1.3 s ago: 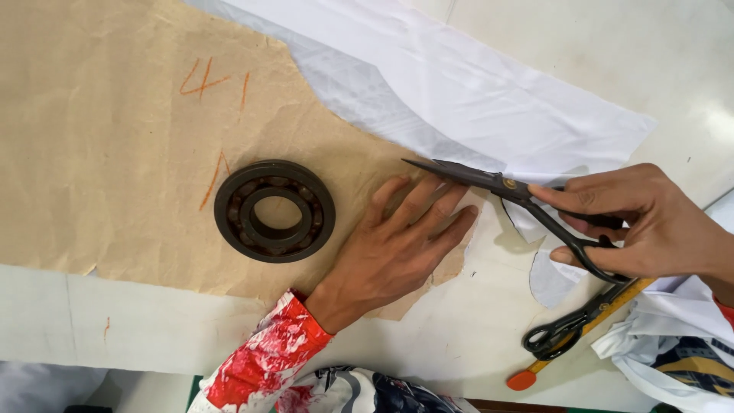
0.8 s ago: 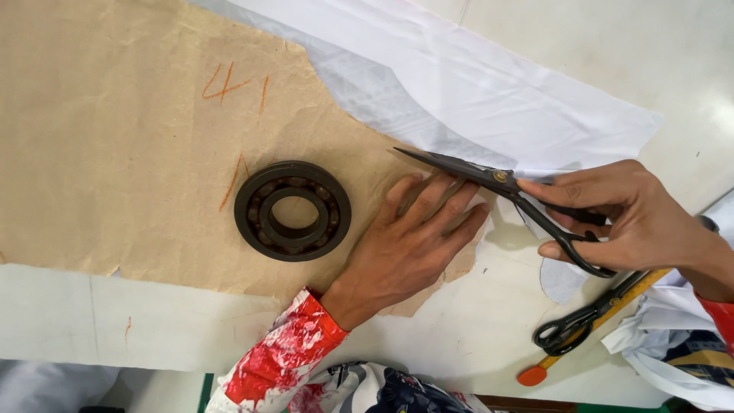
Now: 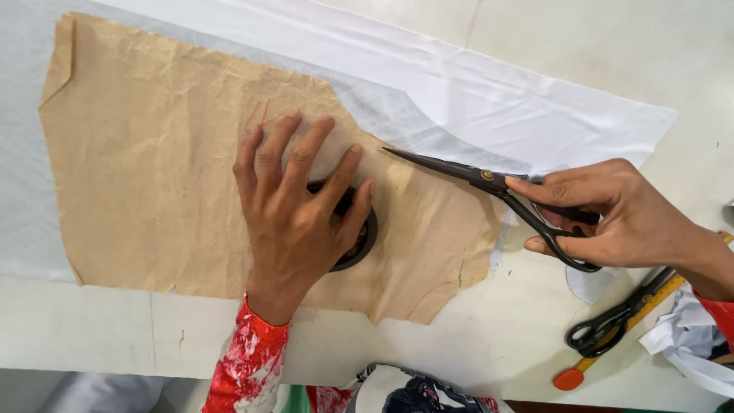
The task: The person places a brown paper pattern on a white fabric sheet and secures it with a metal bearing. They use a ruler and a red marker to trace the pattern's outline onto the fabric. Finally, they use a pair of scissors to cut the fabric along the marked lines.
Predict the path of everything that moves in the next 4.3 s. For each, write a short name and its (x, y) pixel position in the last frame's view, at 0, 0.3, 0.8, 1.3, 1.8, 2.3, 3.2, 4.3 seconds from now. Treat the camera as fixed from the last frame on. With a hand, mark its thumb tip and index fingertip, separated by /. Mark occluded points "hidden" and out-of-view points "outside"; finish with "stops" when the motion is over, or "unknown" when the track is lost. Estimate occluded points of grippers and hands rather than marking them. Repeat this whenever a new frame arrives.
black tailor's scissors with brass pivot: (493, 182) (490, 183) (466, 188) (444, 190) (424, 197) (407, 197) (389, 188) (361, 182)
left hand: (367, 170)/(356, 155) (364, 168)/(355, 154) (359, 166)/(354, 151) (359, 165)/(353, 147) (330, 162)/(329, 145) (314, 153)/(321, 142) (312, 149)/(316, 131) (324, 166)/(331, 149)
right hand: (530, 249)/(504, 183) (525, 253)/(500, 183) (488, 261)/(478, 187) (456, 259)/(455, 190) (424, 265)/(435, 200) (399, 268)/(419, 203) (394, 255)/(396, 198) (341, 251)/(369, 197)

